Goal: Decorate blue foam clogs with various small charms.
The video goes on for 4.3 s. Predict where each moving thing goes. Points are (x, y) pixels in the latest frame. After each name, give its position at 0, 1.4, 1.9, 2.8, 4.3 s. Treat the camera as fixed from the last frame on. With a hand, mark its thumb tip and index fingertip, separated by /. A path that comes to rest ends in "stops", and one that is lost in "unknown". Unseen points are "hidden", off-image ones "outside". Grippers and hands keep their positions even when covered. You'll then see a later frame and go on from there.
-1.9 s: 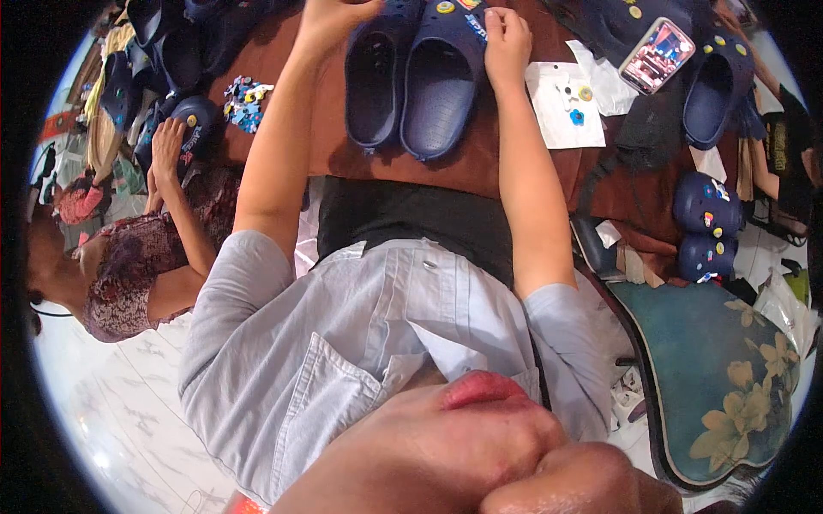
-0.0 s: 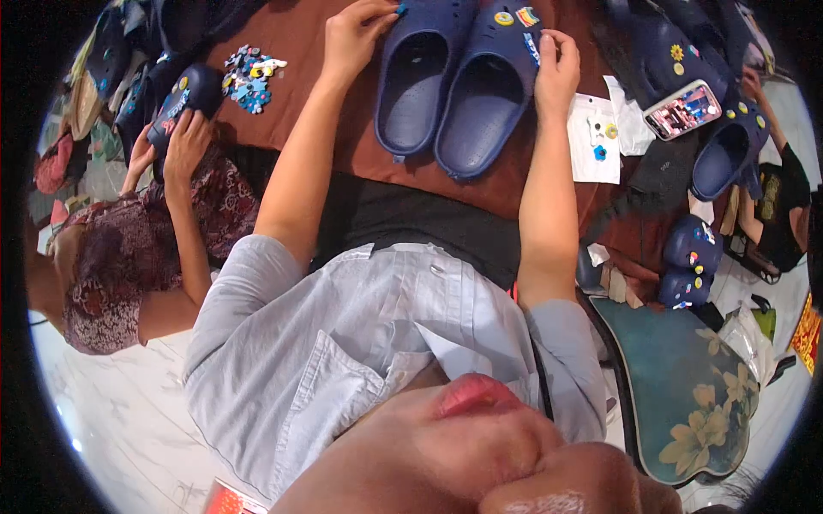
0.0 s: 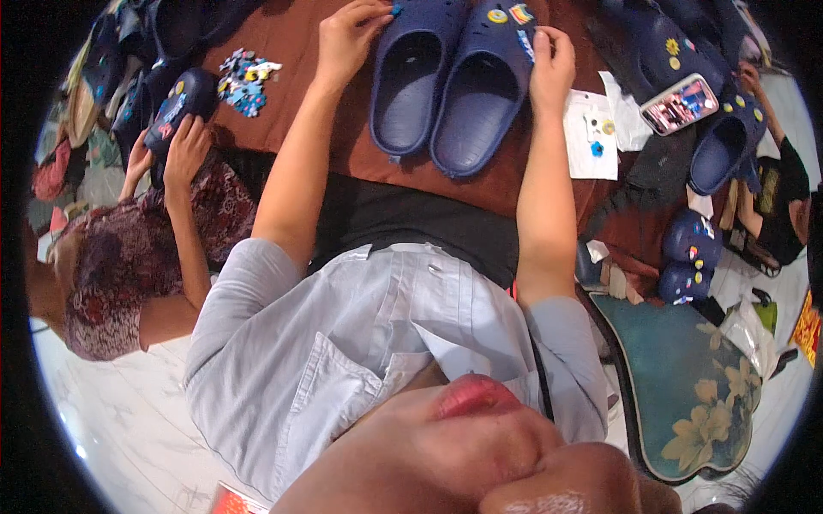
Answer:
left hand: (389, 19)/(390, 8) (379, 21)/(403, 10) (368, 27)/(390, 7) (373, 21)/(381, 9) (377, 22)/(391, 10)
right hand: (539, 35)/(540, 32) (535, 33)/(537, 32) (595, 45)/(599, 42) (630, 64)/(639, 64) (512, 33)/(514, 24)

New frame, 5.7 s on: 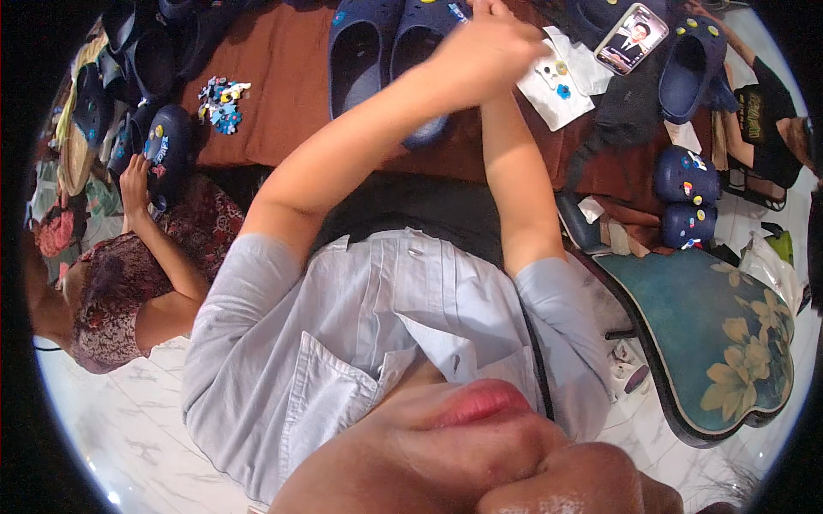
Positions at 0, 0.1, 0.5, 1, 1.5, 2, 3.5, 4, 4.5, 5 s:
blue flower charm: (563, 91) (562, 89) (558, 80) (553, 69) (548, 59) hidden hidden hidden hidden hidden
left hand: (523, 58)/(533, 47) (555, 84)/(560, 75) (554, 102)/(558, 97) (554, 94)/(561, 86) (547, 68)/(551, 45) outside (367, 30)/(387, 12) (372, 28)/(388, 12) stops
right hand: (494, 6)/(503, 5) (487, 3)/(489, 4) outside/(476, 5) (485, 1)/(478, 6) (487, 2)/(481, 6) (491, 4)/(485, 8) (485, 4)/(480, 8) (485, 5)/(481, 7) (480, 5)/(475, 9) (475, 6)/(475, 10)

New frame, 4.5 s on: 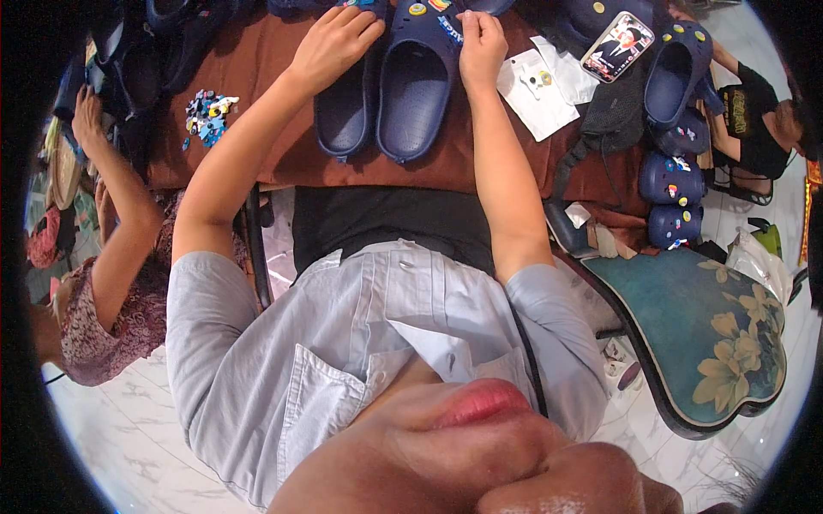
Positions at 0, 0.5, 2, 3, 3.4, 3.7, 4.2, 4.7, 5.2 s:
round yellow charm: (544, 77) (544, 77) (553, 82) (336, 87) (295, 48) (323, 44) (322, 47) (327, 44) (331, 47)
left hand: (363, 42)/(380, 24) (365, 40)/(379, 26) (336, 57)/(337, 30) (364, 103)/(356, 88) (309, 47)/(302, 45) (328, 44)/(320, 43) (321, 54)/(318, 50) (323, 54)/(323, 47) (322, 62)/(331, 46)
right hand: (466, 15)/(461, 20) (461, 16)/(461, 21) (554, 88)/(560, 79) (361, 101)/(356, 84) (371, 89)/(373, 66) (366, 98)/(367, 73) stops

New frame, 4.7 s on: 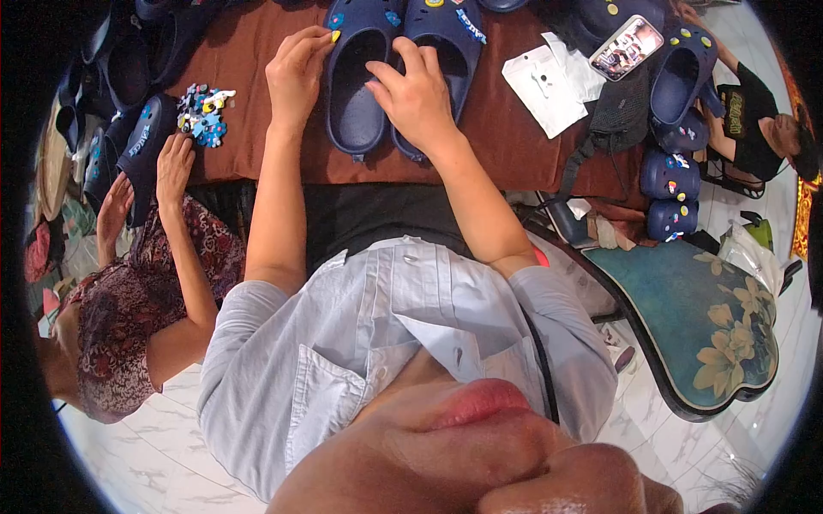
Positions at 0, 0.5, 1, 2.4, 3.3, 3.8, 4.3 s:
left hand: (329, 45)/(329, 37) (327, 53)/(339, 36) (332, 53)/(330, 43) (343, 57)/(339, 36) (337, 47)/(338, 36) stops

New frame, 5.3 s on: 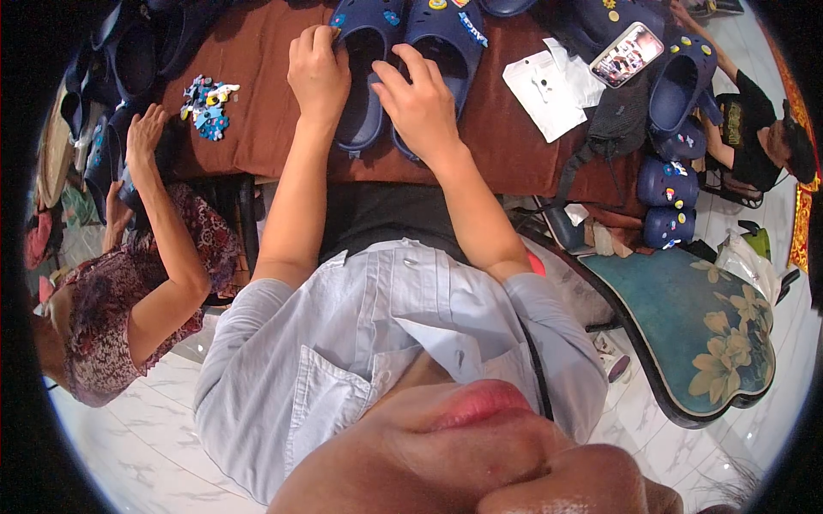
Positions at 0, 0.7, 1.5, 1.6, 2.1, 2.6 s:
white cartoon charm: (541, 86) (540, 81) (476, 47) (478, 46) (419, 16) (412, 17)
left hand: (339, 45)/(336, 29) (344, 50)/(337, 26) (406, 78)/(422, 50) (401, 76)/(415, 49) (411, 84)/(436, 39) (414, 79)/(410, 31)
right hand: (376, 91)/(380, 73) (542, 86)/(548, 78) (486, 45)/(485, 42) (487, 48)/(486, 43) (443, 12)/(442, 11) (423, 18)/(428, 15)

